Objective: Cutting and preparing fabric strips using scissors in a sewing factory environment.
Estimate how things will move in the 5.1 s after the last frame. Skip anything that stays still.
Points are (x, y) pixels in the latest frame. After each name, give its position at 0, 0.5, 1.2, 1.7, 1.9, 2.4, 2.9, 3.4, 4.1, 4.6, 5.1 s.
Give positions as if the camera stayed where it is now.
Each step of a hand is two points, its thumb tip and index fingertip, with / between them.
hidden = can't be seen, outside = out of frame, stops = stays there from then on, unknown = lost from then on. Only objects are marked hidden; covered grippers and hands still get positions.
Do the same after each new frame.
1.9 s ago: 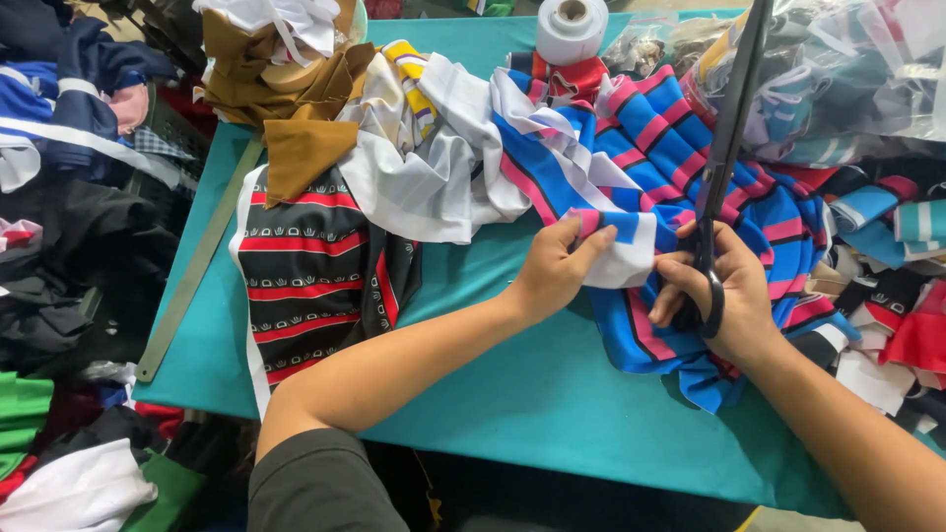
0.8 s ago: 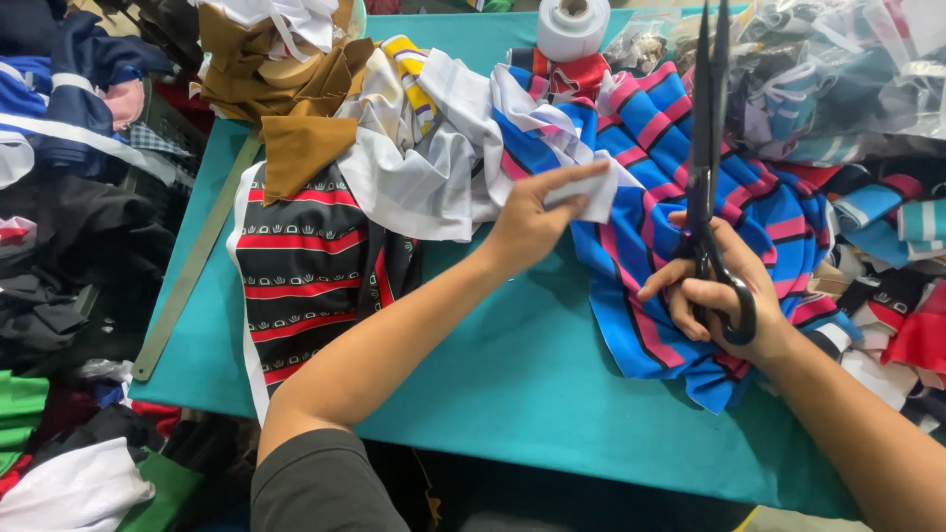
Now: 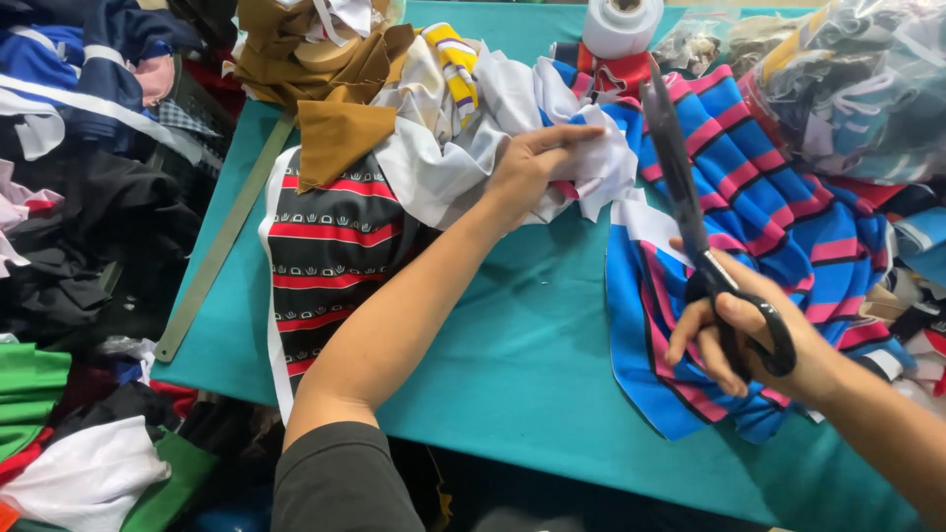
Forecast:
large black tailor's scissors: (692, 229) (671, 160) (627, 106) (721, 123) (701, 169) (647, 253) (629, 271) stops
small blue and pink fabric piece with white edging: (594, 155) (590, 155) (566, 121) (590, 154) (590, 151) (575, 151) (581, 137) (587, 140) stops
large blue and pink striped fabric: (754, 244) (754, 244) (745, 235) (780, 243) (782, 247) (769, 254) stops
left hand: (569, 152)/(603, 133) (565, 150)/(591, 121) (555, 141)/(585, 136) (568, 155)/(598, 137) (573, 152)/(599, 134) (558, 134)/(563, 93) (580, 118)/(579, 79) (604, 139)/(606, 90) (595, 144)/(602, 98) (603, 157)/(604, 99) (609, 163)/(608, 97)
right hand: (722, 300)/(668, 241) (662, 154)/(586, 210) (557, 147)/(592, 107) (654, 158)/(712, 98) (671, 239)/(679, 163) (659, 321)/(622, 275) (656, 341)/(608, 297) (652, 342)/(615, 303) (648, 342)/(614, 300) (633, 347)/(617, 309) (624, 345)/(619, 316)

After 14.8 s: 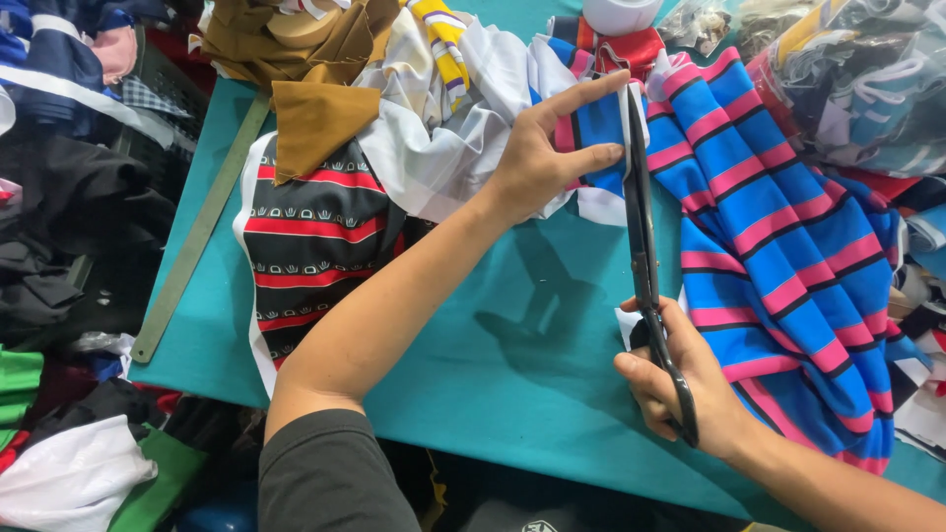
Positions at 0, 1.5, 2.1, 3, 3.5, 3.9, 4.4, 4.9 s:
left hand: (622, 151)/(624, 78) (619, 141)/(626, 76) (631, 165)/(629, 76) (617, 136)/(627, 80) (634, 180)/(629, 79) (635, 182)/(627, 77) (626, 145)/(624, 74) (633, 179)/(631, 76)

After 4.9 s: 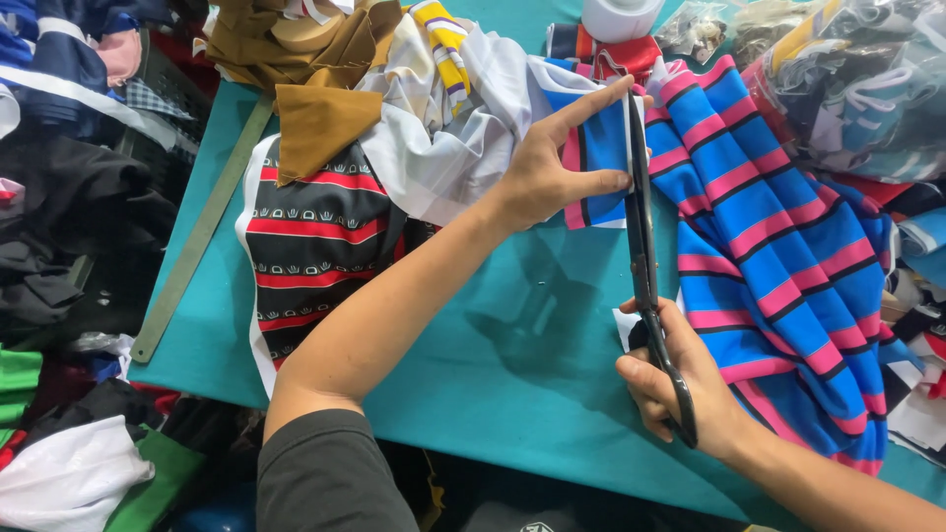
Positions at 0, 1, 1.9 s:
large black tailor's scissors: (643, 272) (738, 284) (846, 162)
small blue and pink fabric piece with white edging: (599, 148) (577, 162) (607, 157)
large blue and pink striped fabric: (772, 256) (763, 266) (769, 289)
left hand: (630, 183)/(628, 83) (567, 133)/(592, 98) (627, 205)/(656, 184)
right hand: (619, 360)/(621, 318) (741, 379)/(771, 304) (770, 263)/(843, 168)

